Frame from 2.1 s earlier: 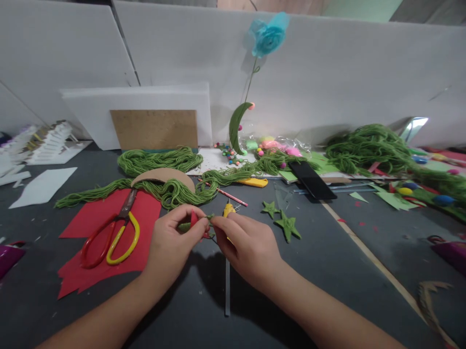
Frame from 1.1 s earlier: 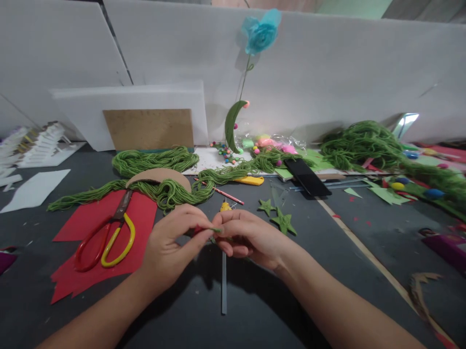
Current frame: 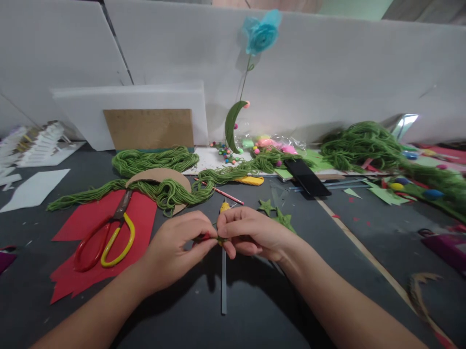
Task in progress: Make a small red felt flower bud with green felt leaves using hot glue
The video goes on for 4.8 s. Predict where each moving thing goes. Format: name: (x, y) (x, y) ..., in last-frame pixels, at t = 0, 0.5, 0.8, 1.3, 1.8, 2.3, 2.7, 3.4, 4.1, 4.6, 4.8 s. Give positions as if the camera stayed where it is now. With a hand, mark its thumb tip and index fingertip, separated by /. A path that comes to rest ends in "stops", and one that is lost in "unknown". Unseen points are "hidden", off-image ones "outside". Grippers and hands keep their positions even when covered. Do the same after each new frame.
small red star cutout wrapped with green yarn: (208, 237) (197, 223) (185, 213) (198, 222) (200, 224) (199, 223) (201, 226) (199, 223) (200, 227) stops
left hand: (213, 235)/(216, 245) (204, 223)/(206, 227) (198, 207)/(194, 210) (209, 219)/(208, 222) (212, 219)/(209, 224) (209, 218)/(207, 224) (212, 221)/(210, 229) (210, 219)/(209, 226) (213, 218)/(211, 226) stops
right hand: (220, 232)/(226, 236) (210, 230)/(213, 237) (210, 223)/(211, 232) (215, 216)/(218, 222) (217, 216)/(215, 225) (216, 218)/(216, 224) (221, 219)/(220, 227) (218, 217)/(215, 222) (215, 216)/(216, 224) (216, 217)/(216, 221) (217, 216)/(216, 217)

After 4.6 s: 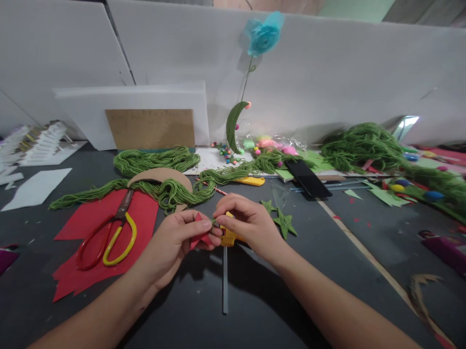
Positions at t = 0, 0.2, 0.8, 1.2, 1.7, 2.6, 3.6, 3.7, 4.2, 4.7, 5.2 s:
small red star cutout wrapped with green yarn: (201, 229) (201, 228) (194, 218) (198, 220) (199, 223) (200, 221) (213, 237) (211, 231) (172, 203) (207, 229) (204, 230)
left hand: (216, 222)/(215, 228) (215, 220)/(214, 226) (205, 211)/(203, 214) (209, 215)/(206, 222) (207, 226)/(206, 233) (209, 217)/(205, 222) (217, 238)/(217, 246) (215, 233)/(216, 240) (177, 192)/(173, 193) (219, 227)/(213, 230) (215, 230)/(211, 233)
right hand: (218, 217)/(218, 221) (219, 216)/(218, 217) (211, 222)/(207, 218) (214, 229)/(216, 235) (216, 231)/(214, 235) (216, 220)/(216, 228) (222, 235)/(227, 241) (223, 231)/(226, 239) (231, 197)/(229, 203) (221, 219)/(207, 211) (219, 226)/(226, 226)

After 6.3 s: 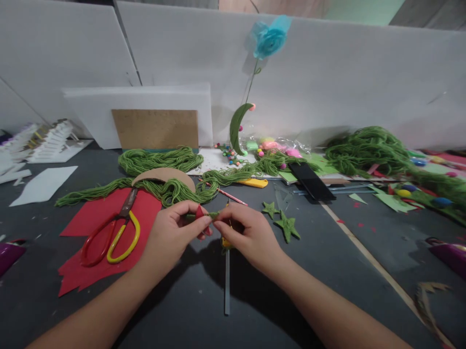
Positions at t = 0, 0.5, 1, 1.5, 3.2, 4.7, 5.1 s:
small red star cutout wrapped with green yarn: (202, 217) (210, 229) (210, 226) (204, 221) hidden hidden hidden
left hand: (212, 217)/(205, 220) (214, 232)/(211, 243) (219, 225)/(214, 229) (214, 224)/(210, 227) unknown
right hand: (218, 222)/(216, 228) (222, 228)/(221, 233) (220, 225)/(224, 233) (218, 231)/(219, 238) unknown

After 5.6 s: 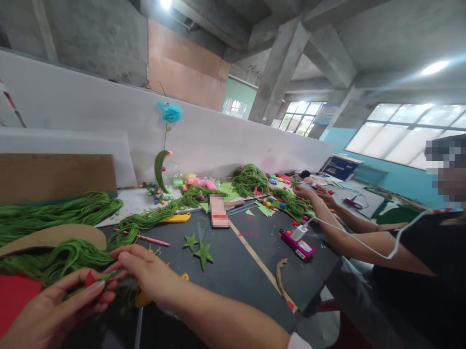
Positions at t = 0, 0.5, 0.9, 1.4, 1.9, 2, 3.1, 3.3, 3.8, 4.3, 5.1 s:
small red star cutout wrapped with green yarn: (92, 283) (92, 284) (100, 278) (98, 276) (103, 292) (103, 297) (103, 288) (106, 295) (62, 272) (94, 280) (104, 284)
right hand: (123, 254)/(110, 256) (115, 285)/(113, 279) (120, 285)/(114, 295) (118, 287)/(116, 291) (117, 282)/(118, 289) (116, 286)/(117, 292) (116, 284)/(116, 291) (116, 283)/(119, 290) (120, 270)/(121, 280) (110, 275)/(104, 271) (119, 281)/(116, 288)

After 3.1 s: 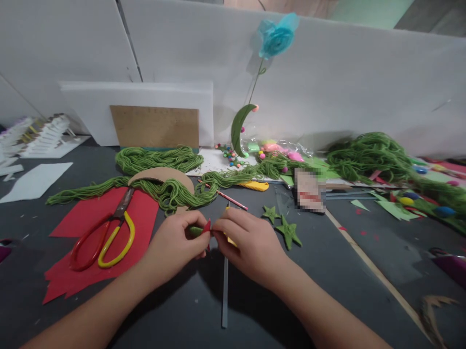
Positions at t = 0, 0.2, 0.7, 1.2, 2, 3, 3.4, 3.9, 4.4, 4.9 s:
small red star cutout wrapped with green yarn: (206, 230) (209, 237) (178, 203) (200, 219) (206, 226) (203, 219) (207, 230) (214, 238) (212, 231) (205, 220)
left hand: (210, 234)/(207, 238) (215, 241)/(210, 243) (185, 197)/(180, 198) (210, 219)/(203, 222) (213, 232)/(210, 235) (212, 221)/(206, 222) (211, 237)/(209, 235) (222, 251)/(217, 236) (218, 236)/(212, 234) (211, 219)/(204, 219)
right hand: (218, 231)/(215, 236) (218, 230)/(219, 238) (219, 219)/(217, 228) (212, 221)/(206, 215) (219, 229)/(215, 234) (218, 228)/(212, 232) (216, 237)/(217, 240) (218, 234)/(224, 243) (213, 225)/(220, 234) (215, 226)/(211, 232)

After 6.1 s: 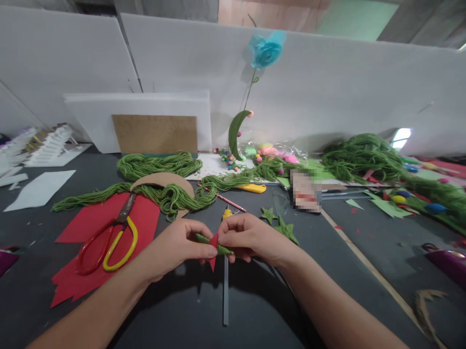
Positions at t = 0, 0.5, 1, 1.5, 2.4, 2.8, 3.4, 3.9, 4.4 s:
small red star cutout wrapped with green yarn: (214, 244) (214, 242) (217, 242) (200, 218) (213, 240) (219, 246) (202, 218) (204, 221) (207, 227)
left hand: (218, 252)/(217, 250) (219, 252)/(216, 248) (220, 247)/(219, 252) (209, 221)/(205, 221) (217, 248)/(214, 247) (223, 251)/(221, 256) (208, 221)/(204, 225) (208, 221)/(205, 227) (213, 228)/(207, 234)
right hand: (217, 240)/(220, 246) (217, 234)/(221, 238) (219, 233)/(223, 239) (214, 228)/(212, 233) (217, 235)/(222, 241) (222, 240)/(225, 248) (209, 238)/(212, 246) (220, 217)/(220, 220) (222, 217)/(220, 227)

